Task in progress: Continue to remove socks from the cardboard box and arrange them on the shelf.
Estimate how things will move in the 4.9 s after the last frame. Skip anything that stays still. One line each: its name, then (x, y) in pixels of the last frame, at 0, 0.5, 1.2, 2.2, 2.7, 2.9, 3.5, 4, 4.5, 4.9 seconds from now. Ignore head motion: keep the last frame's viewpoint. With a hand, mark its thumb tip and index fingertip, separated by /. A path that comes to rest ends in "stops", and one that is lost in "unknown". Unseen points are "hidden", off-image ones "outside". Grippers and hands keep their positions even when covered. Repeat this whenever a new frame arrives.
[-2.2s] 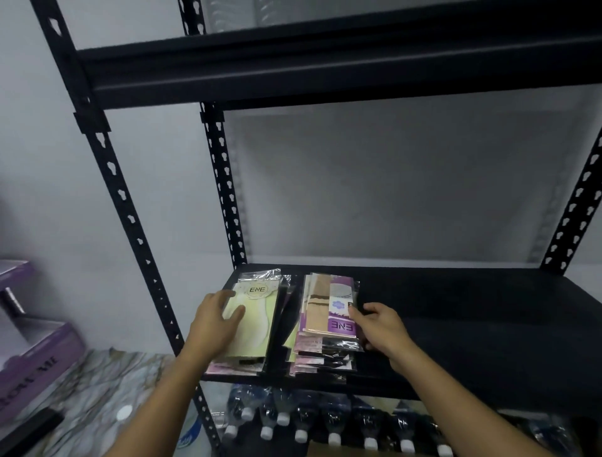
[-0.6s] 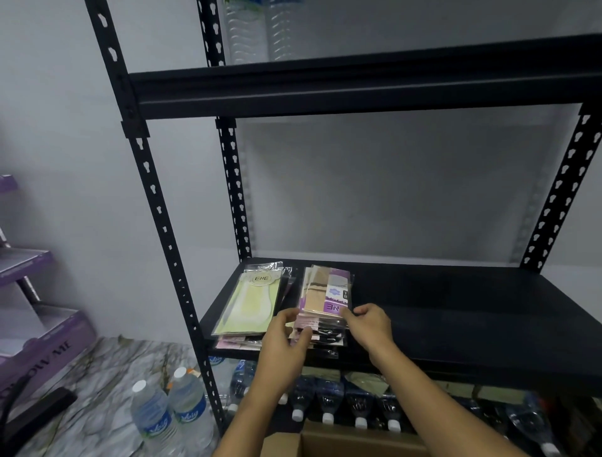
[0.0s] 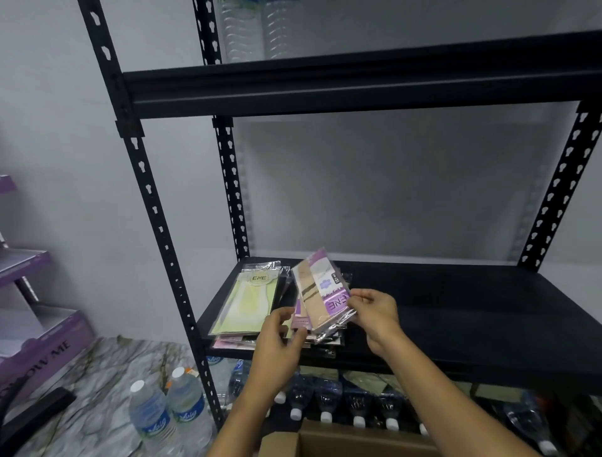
purple pack of beige socks: (323, 290) (354, 359) (340, 343) (396, 352) (428, 339) (438, 341) (433, 346) (423, 352) (418, 356) (424, 355)
purple pack of beige socks: hidden (323, 296) (323, 296) (323, 296) (327, 292) (326, 290) (314, 291) (301, 290) (311, 281) (309, 306)
left hand: (305, 325)/(295, 307) (315, 318)/(313, 285) (331, 347)/(329, 335) (343, 352)/(342, 347) (320, 304)/(287, 302) (325, 311)/(293, 315) (299, 310)/(289, 291) (303, 320)/(270, 290) (275, 286)/(259, 270) (251, 298)/(259, 293)
right hand: (347, 301)/(347, 297) (383, 302)/(375, 291) (410, 319)/(407, 295) (415, 381)/(413, 368) (442, 370)/(440, 357) (450, 370)/(448, 357) (446, 380)/(439, 361) (440, 393)/(433, 370) (425, 395)/(427, 376) (431, 394)/(432, 377)

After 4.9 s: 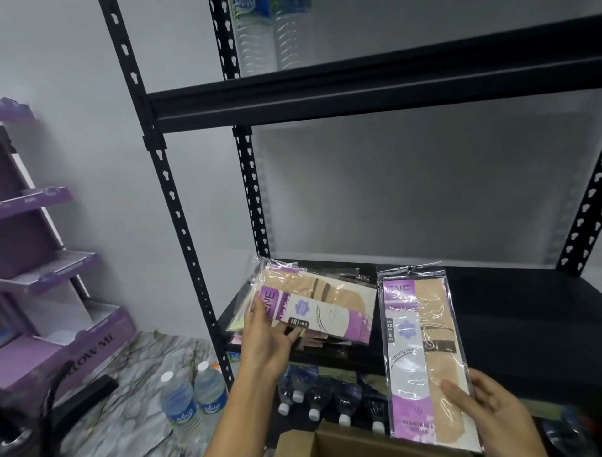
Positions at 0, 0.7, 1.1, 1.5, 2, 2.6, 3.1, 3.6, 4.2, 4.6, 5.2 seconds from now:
purple pack of beige socks: (427, 356) (438, 357) (438, 354) (450, 349) (527, 325) (578, 322) (576, 327) outside outside outside hidden
purple pack of beige socks: (316, 304) (309, 334) (334, 358) (344, 344) (404, 330) (409, 337) (427, 348) (443, 335) (460, 328) (530, 312) (570, 333)
left hand: (261, 296)/(270, 292) (305, 310)/(303, 301) (323, 340)/(314, 315) (338, 331)/(327, 313) (396, 315)/(391, 306) (428, 332)/(400, 315) (430, 332)/(420, 321) (439, 314)/(429, 303) (442, 315)/(429, 295) (422, 328)/(416, 310) (456, 346)/(426, 323)
right hand: (437, 397)/(440, 380) (448, 403)/(454, 376) (455, 395)/(457, 373) (470, 395)/(461, 370) (551, 357)/(550, 345) outside (598, 333)/outside (492, 368)/(493, 360) (509, 370)/(510, 356) (580, 345)/(582, 335) outside

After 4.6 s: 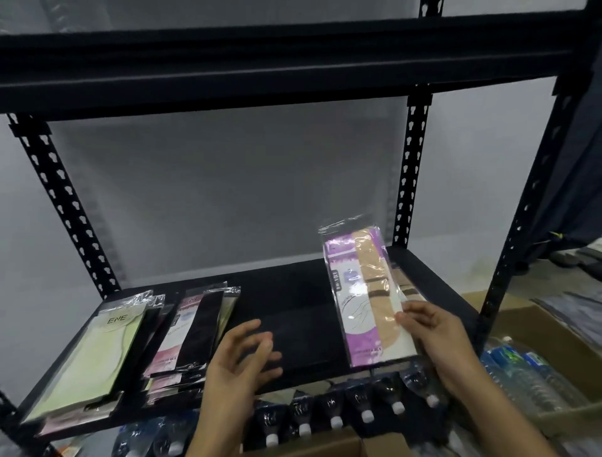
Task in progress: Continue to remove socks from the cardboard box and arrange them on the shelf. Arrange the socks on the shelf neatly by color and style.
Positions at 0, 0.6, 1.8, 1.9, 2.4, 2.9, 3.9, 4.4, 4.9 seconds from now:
purple pack of beige socks: (368, 294) (403, 298) stops
yellow pack of white liner socks: (91, 360) (91, 360) (91, 360) (91, 360) (91, 360) (91, 360) (53, 389) (135, 329) (217, 311)
pink pack of black stockings: (185, 333) (185, 333) (185, 333) (185, 333) (185, 333) (185, 333) (198, 328) (239, 304) (307, 297)
left hand: (268, 345)/(262, 326) (292, 361)/(275, 336) (268, 358)/(264, 341) (256, 358)/(252, 341) (144, 375)/(136, 359) (53, 395)/(24, 400) outside (105, 411)/(88, 397) (197, 392)/(182, 374)
right hand: (397, 318)/(398, 309) (431, 301)/(429, 304) (337, 319)/(340, 308) (310, 328)/(314, 316) (224, 354)/(227, 345) (200, 340)/(220, 336) (221, 347)/(225, 328) (267, 348)/(275, 321) (336, 345)/(345, 325)

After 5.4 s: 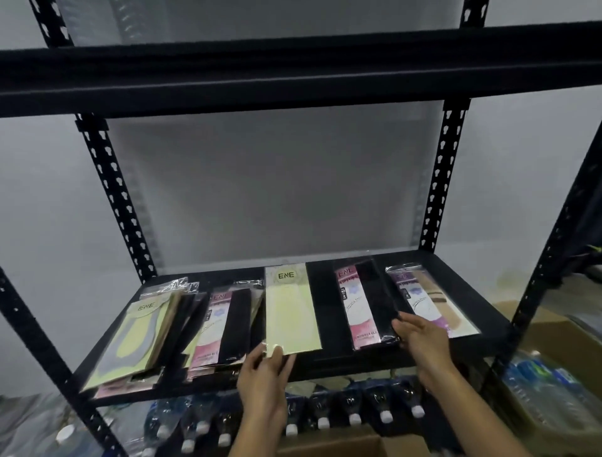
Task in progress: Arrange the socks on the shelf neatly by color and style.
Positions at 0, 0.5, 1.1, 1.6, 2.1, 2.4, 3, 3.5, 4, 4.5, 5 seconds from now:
yellow pack of white liner socks: (291, 309) (308, 313) (313, 317) (319, 316) stops
yellow pack of gray liner socks: (132, 339) (132, 339) (132, 339) (132, 339) (132, 339) (132, 339) (121, 340) (97, 350) (135, 315) (220, 286) (290, 297)
pink pack of black stockings: (222, 327) (222, 327) (222, 327) (222, 327) (222, 327) (222, 327) (222, 327) (222, 326) (231, 295) (304, 275) (379, 297)
left hand: (280, 354)/(271, 345) (300, 340)/(291, 335) (305, 341)/(290, 341) (307, 339)/(290, 338) (230, 331)/(222, 328) (145, 353)/(135, 355) (100, 370)/(70, 379) (86, 374)/(63, 382) (114, 381)/(99, 373) (205, 352)/(191, 345) (276, 351)/(264, 344)
right hand: (393, 325)/(396, 315) (396, 323)/(401, 319) (395, 327)/(400, 328) (396, 324)/(400, 323) (335, 315)/(335, 310) (277, 322)/(278, 319) (228, 339)/(251, 333) (231, 344)/(248, 334) (255, 336)/(263, 317) (330, 329)/(338, 309) (408, 338)/(415, 324)

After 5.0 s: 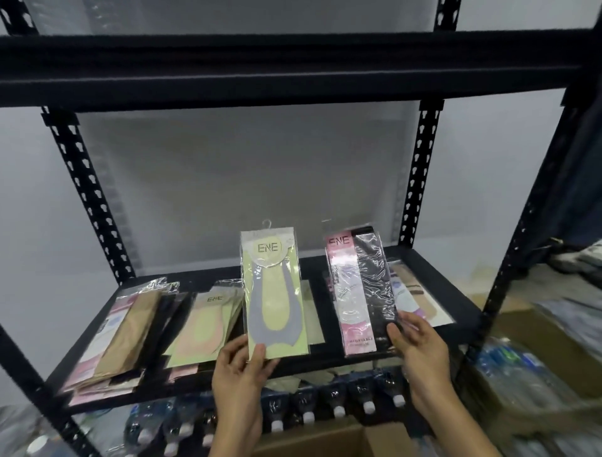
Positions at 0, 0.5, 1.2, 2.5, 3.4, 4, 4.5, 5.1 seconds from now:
yellow pack of gray liner socks: (274, 293) (275, 306) (281, 312) (296, 317) (283, 332) stops
pink pack of black stockings: (360, 290) (356, 294) (354, 302) stops
left hand: (260, 347)/(248, 341) (263, 352)/(251, 346) (266, 357)/(255, 351) (288, 337)/(269, 338) (207, 332)/(201, 331) (67, 379)/(50, 390) (82, 371)/(68, 385) (84, 372)/(73, 382)
right hand: (388, 329)/(394, 315) (382, 314)/(386, 305) (374, 311)/(388, 303) (354, 329)/(356, 316) (298, 335)/(299, 324) (209, 340)/(219, 337) (208, 340)/(234, 327) (196, 342)/(207, 334)

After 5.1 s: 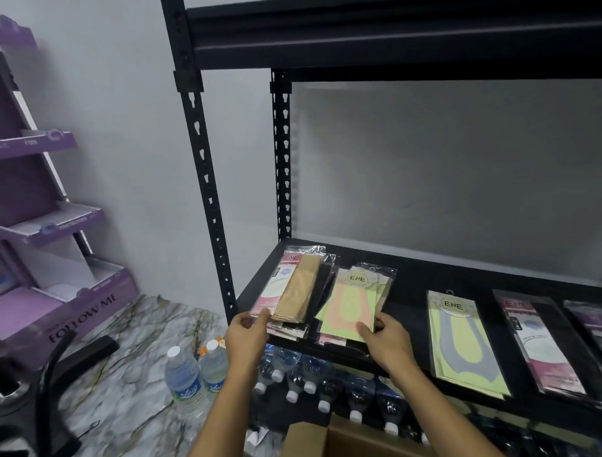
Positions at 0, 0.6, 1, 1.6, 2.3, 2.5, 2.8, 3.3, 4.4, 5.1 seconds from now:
pink pack of tan stockings: (288, 286) (270, 284) (268, 286) (278, 271) (350, 240) (371, 242) (396, 253) (389, 258) (375, 271) (388, 304)
yellow pack of peach liner socks: (350, 304) (324, 298) (332, 299) (354, 280) (443, 260) (478, 267) (517, 279) (500, 291) (471, 343) (476, 344)
left hand: (267, 309)/(256, 313) (249, 305)/(238, 314) (247, 310)/(233, 312) (264, 315)/(247, 308) (335, 305)/(319, 295) (356, 309)/(341, 298) (381, 319)/(365, 306) (375, 320)/(359, 310) (360, 329)/(345, 318) (375, 353)/(360, 338)
right hand: (360, 321)/(367, 315) (334, 314)/(339, 308) (345, 314)/(352, 310) (373, 308)/(381, 296) (462, 309)/(480, 293) (500, 320)/(517, 305) (541, 335)/(564, 320) (525, 340)/(536, 329) (500, 358)/(510, 358) (496, 350)/(496, 344)

